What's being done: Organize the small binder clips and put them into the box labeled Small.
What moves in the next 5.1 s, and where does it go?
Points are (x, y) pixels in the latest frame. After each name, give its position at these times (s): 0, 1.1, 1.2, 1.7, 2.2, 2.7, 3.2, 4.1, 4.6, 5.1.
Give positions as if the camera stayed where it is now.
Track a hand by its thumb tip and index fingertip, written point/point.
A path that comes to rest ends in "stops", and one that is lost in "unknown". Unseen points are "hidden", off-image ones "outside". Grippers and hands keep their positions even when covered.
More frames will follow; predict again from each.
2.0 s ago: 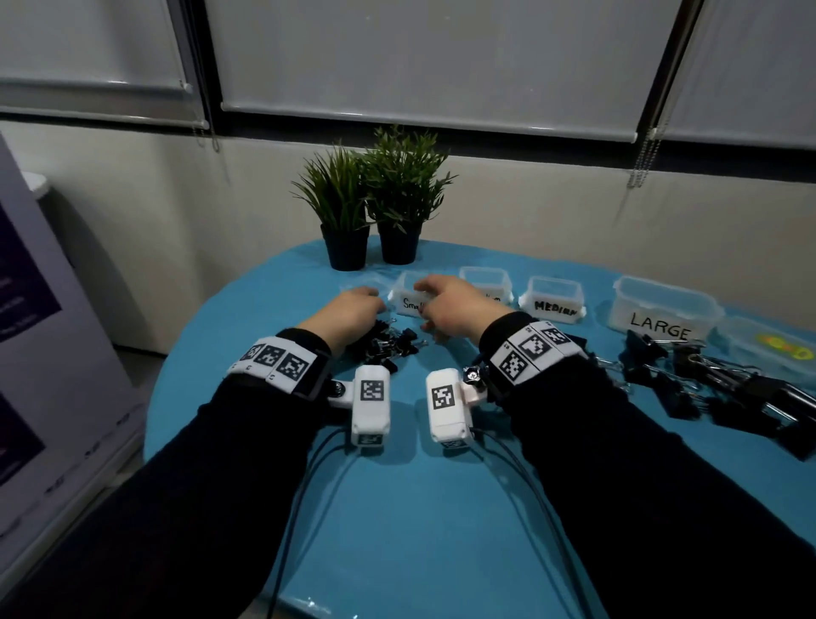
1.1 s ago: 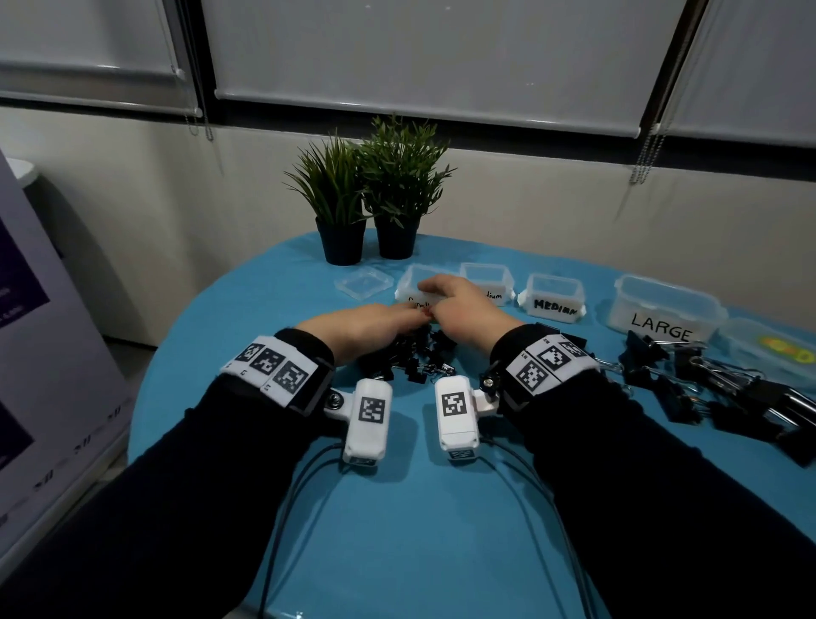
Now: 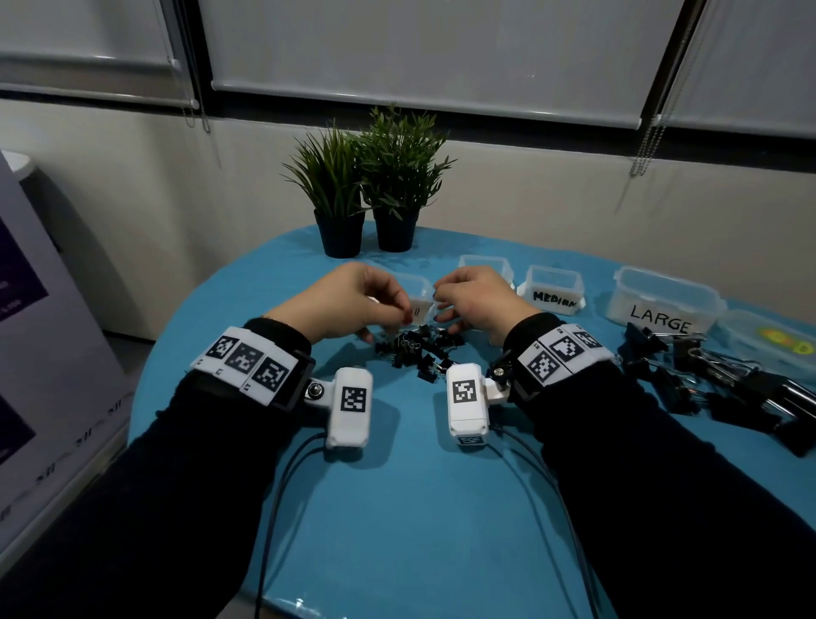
clear box labeled Small: (412, 299) (371, 294) (373, 291) (397, 314) (390, 304) (391, 307) (408, 321) (407, 316) (402, 315) (388, 305)
small black binder clip: hidden hidden (422, 337) (425, 265) hidden hidden hidden hidden hidden hidden
small black binder clip: hidden hidden hidden hidden (432, 338) (429, 336) (396, 280) hidden hidden hidden
small black binder clip: hidden hidden hidden hidden hidden hidden hidden (445, 375) (421, 295) hidden
left hand: (402, 318)/(404, 313) (404, 290)/(379, 258) (397, 321)/(372, 258) (402, 335)/(390, 295) (391, 325)/(374, 283) (388, 329)/(378, 284) (403, 335)/(397, 292) (404, 335)/(398, 290) (403, 332)/(393, 289) (390, 322)/(372, 283)
right hand: (438, 295)/(434, 292) (410, 345)/(424, 325) (419, 354)/(421, 333) (417, 279)/(428, 272) (438, 342)/(432, 319) (440, 345)/(438, 335) (413, 288)/(405, 278) (459, 376)/(452, 361) (438, 301)/(435, 295) (399, 356)/(424, 334)

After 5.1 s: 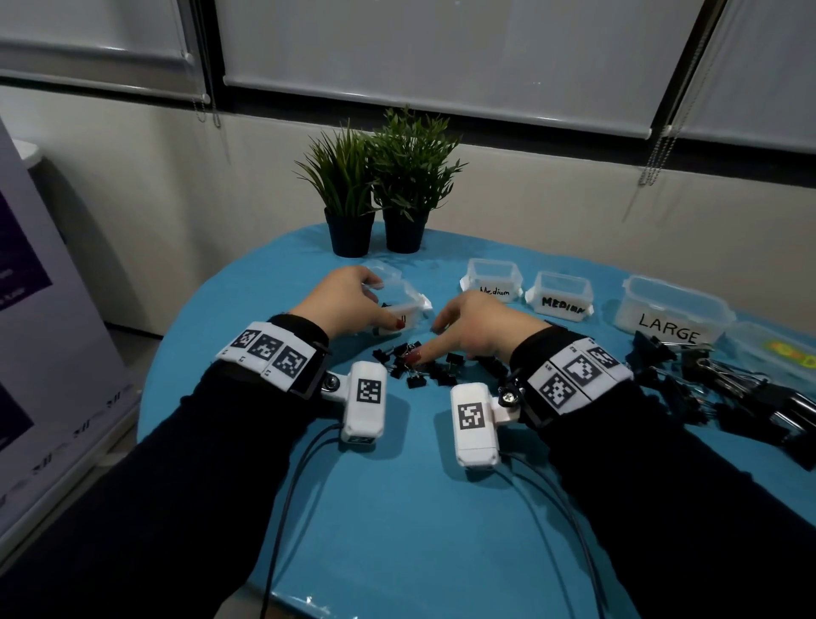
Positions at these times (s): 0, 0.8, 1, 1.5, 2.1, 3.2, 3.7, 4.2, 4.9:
clear box labeled Small: (398, 305) (417, 318) (424, 325) (399, 304) (408, 315) (411, 314) (391, 299) (398, 303) (401, 306)
small black binder clip: hidden hidden hidden (442, 374) (437, 360) (438, 291) hidden hidden hidden
left hand: (400, 322)/(382, 283) (410, 333)/(403, 291) (416, 339)/(412, 293) (402, 323)/(383, 283) (412, 333)/(402, 290) (410, 333)/(400, 288) (394, 322)/(383, 281) (400, 328)/(388, 285) (402, 327)/(386, 283)
right hand: (410, 357)/(434, 336) (437, 293)/(439, 280) (432, 281)/(432, 273) (446, 356)/(439, 340) (446, 350)/(440, 345) (445, 294)/(443, 285) (398, 357)/(395, 331) (429, 334)/(419, 326) (429, 357)/(439, 332)

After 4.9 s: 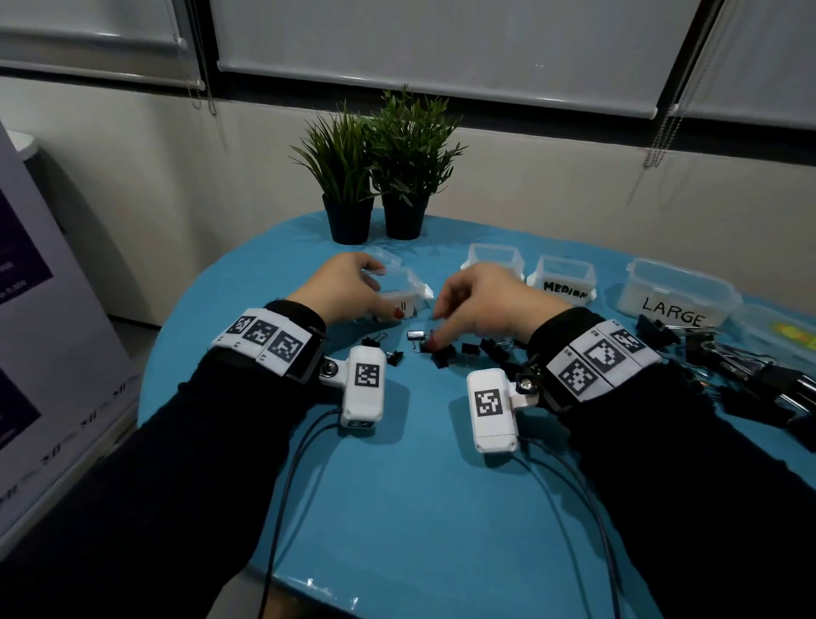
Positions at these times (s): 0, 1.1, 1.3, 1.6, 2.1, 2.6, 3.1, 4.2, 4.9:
clear box labeled Small: (400, 292) (416, 308) (396, 290) (388, 285) (403, 299) (414, 294) stops
small black binder clip: (442, 356) (409, 293) hidden hidden hidden hidden hidden hidden hidden
small black binder clip: hidden hidden hidden hidden hidden hidden (392, 356) (421, 289) hidden
left hand: (401, 313)/(385, 270) (413, 323)/(405, 277) (398, 312)/(379, 267) (386, 316)/(372, 271) (399, 324)/(394, 272) (408, 366)/(377, 324) (397, 362)/(393, 344) (417, 288)/(415, 278) (418, 365)/(406, 338)
right hand: (428, 343)/(438, 318) (438, 283)/(419, 262) (413, 336)/(431, 310) (402, 361)/(391, 319) (433, 287)/(436, 278) (418, 342)/(418, 322) (433, 350)/(428, 344) (419, 360)/(411, 344) (432, 342)/(419, 334)

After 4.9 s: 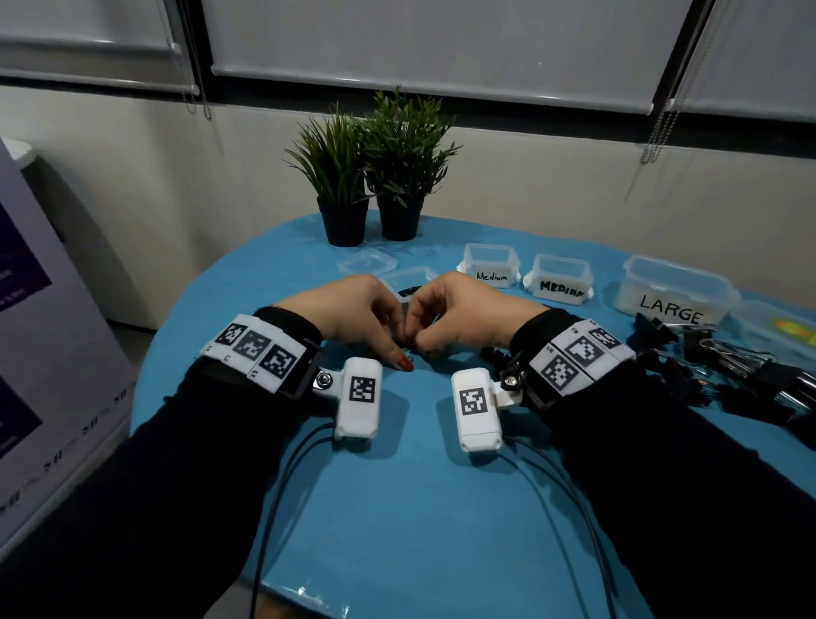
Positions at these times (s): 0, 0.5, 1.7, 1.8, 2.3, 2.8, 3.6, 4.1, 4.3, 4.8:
clear box labeled Small: (408, 288) (408, 288) (397, 314) (400, 310) (407, 290) (404, 287) stops
small clear lid: (366, 263) (366, 263) (366, 263) (366, 263) (366, 263) (366, 263) (339, 225) (402, 260) (400, 268) (400, 267)
small black binder clip: (412, 346) (406, 279) hidden hidden hidden hidden hidden hidden hidden hidden
small black binder clip: hidden (385, 359) (410, 298) hidden hidden hidden hidden hidden hidden hidden
left hand: (412, 368)/(401, 341) (384, 360)/(384, 344) (405, 290)/(407, 285) (410, 278)/(406, 270) (404, 304)/(392, 264) (415, 321)/(371, 277) (336, 231)/(324, 245) (382, 251)/(378, 249) (389, 256)/(381, 258) (384, 258)/(364, 290)
right hand: (426, 344)/(413, 336) (425, 279)/(417, 257) (413, 310)/(426, 306) (413, 309)/(428, 304) (431, 303)/(419, 274) (431, 311)/(422, 268) (427, 309)/(422, 268) (417, 287)/(429, 253) (417, 285)/(430, 253) (426, 270)/(447, 263)

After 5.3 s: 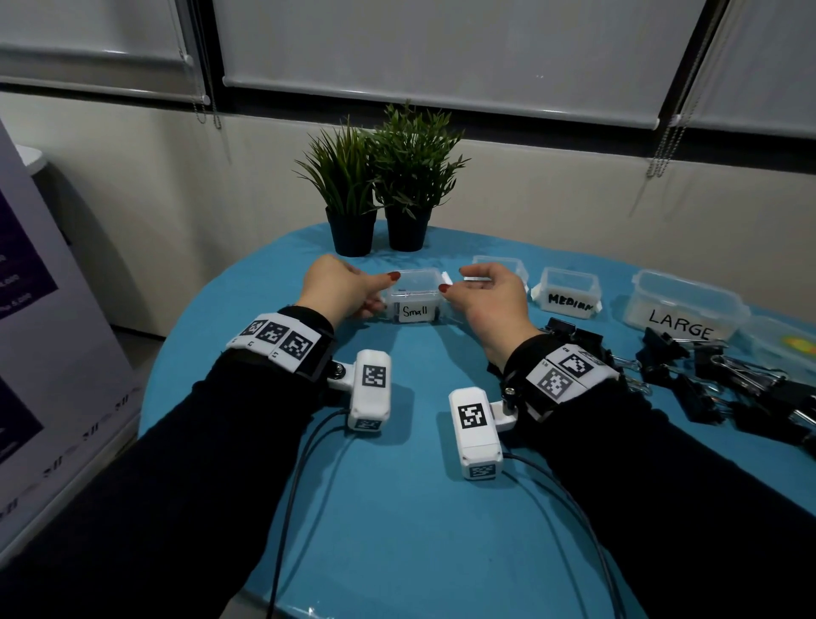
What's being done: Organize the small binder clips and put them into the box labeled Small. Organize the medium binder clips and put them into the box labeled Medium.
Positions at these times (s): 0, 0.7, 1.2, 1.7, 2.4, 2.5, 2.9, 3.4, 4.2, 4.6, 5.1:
clear box labeled Small: (416, 299) (413, 299) (446, 294) stops
small clear lid: (416, 279) (413, 280) (423, 280) (437, 280) stops
clear box labeled Medium: (501, 271) (501, 271) (501, 271) (517, 274) (541, 284) (540, 279) (526, 286) (522, 280) (529, 299) (531, 298) (529, 276)
medium black binder clip: hidden hidden hidden hidden hidden hidden (525, 340) (522, 337) (541, 311) (530, 320) (514, 303)
left hand: (398, 272)/(370, 287) (404, 277)/(382, 298) (470, 255)/(467, 243) (505, 283)/(495, 280) (516, 299)/(506, 291) (518, 292)/(504, 288) (518, 320)/(503, 273) (508, 320)/(499, 258) (526, 334)/(534, 276) (520, 333)/(533, 262) (524, 278)/(519, 278)
right hand: (439, 285)/(459, 273) (437, 288)/(426, 297) (498, 282)/(493, 277) (546, 354)/(527, 333) (543, 329)/(534, 321) (531, 328)/(526, 321) (521, 341)/(527, 338) (531, 341)/(531, 321) (527, 311)/(560, 296) (535, 313)/(551, 296) (535, 293)/(541, 300)

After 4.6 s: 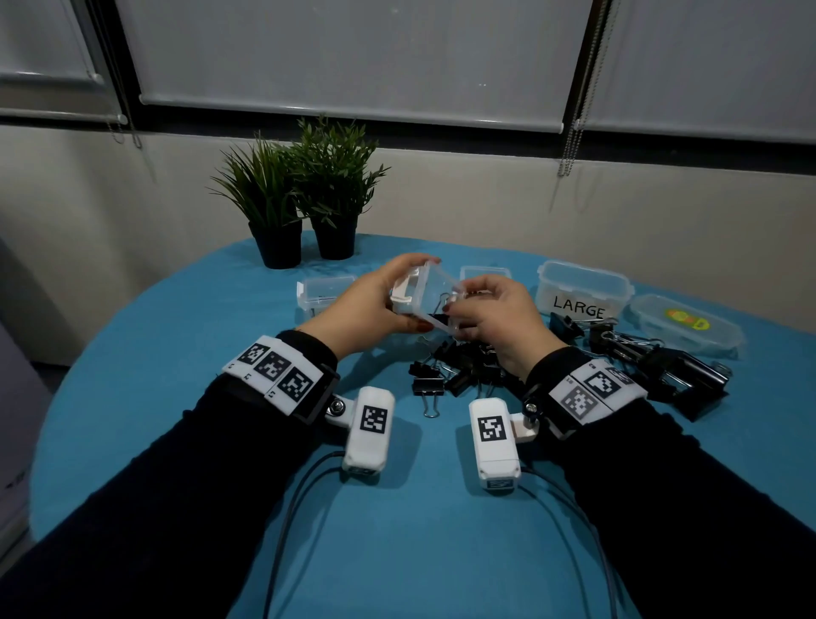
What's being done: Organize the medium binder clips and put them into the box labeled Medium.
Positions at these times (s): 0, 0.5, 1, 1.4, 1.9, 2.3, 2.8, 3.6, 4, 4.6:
clear box labeled Medium: (427, 295) (426, 274) (415, 281) (409, 290) (444, 300) (426, 285) (398, 280) (424, 291) (434, 303) (442, 301)
medium black binder clip: (441, 315) (424, 301) (411, 305) (402, 308) (435, 317) (420, 304) (408, 300) (415, 312) (430, 323) (437, 320)
medium black binder clip: hidden hidden (435, 343) (442, 322) (446, 293) (430, 306) (415, 299) (428, 312) (439, 324) (448, 322)
medium black binder clip: hidden hidden hidden hidden hidden hidden (451, 374) (447, 290) (444, 292) (440, 300)
left hand: (429, 328)/(436, 262) (428, 277)/(428, 277) (409, 282)/(410, 281) (402, 283)/(404, 288) (436, 290)/(446, 300) (415, 282)/(424, 284) (395, 291)/(402, 284) (418, 280)/(423, 298) (434, 289)/(435, 309) (434, 283)/(437, 305)
right hand: (443, 309)/(458, 292) (440, 290)/(451, 296) (426, 353)/(438, 343) (439, 330)/(440, 313) (446, 293)/(455, 286) (445, 291)/(429, 278) (447, 397)/(444, 368) (441, 304)/(454, 293) (436, 299)/(440, 285) (441, 303)/(426, 291)

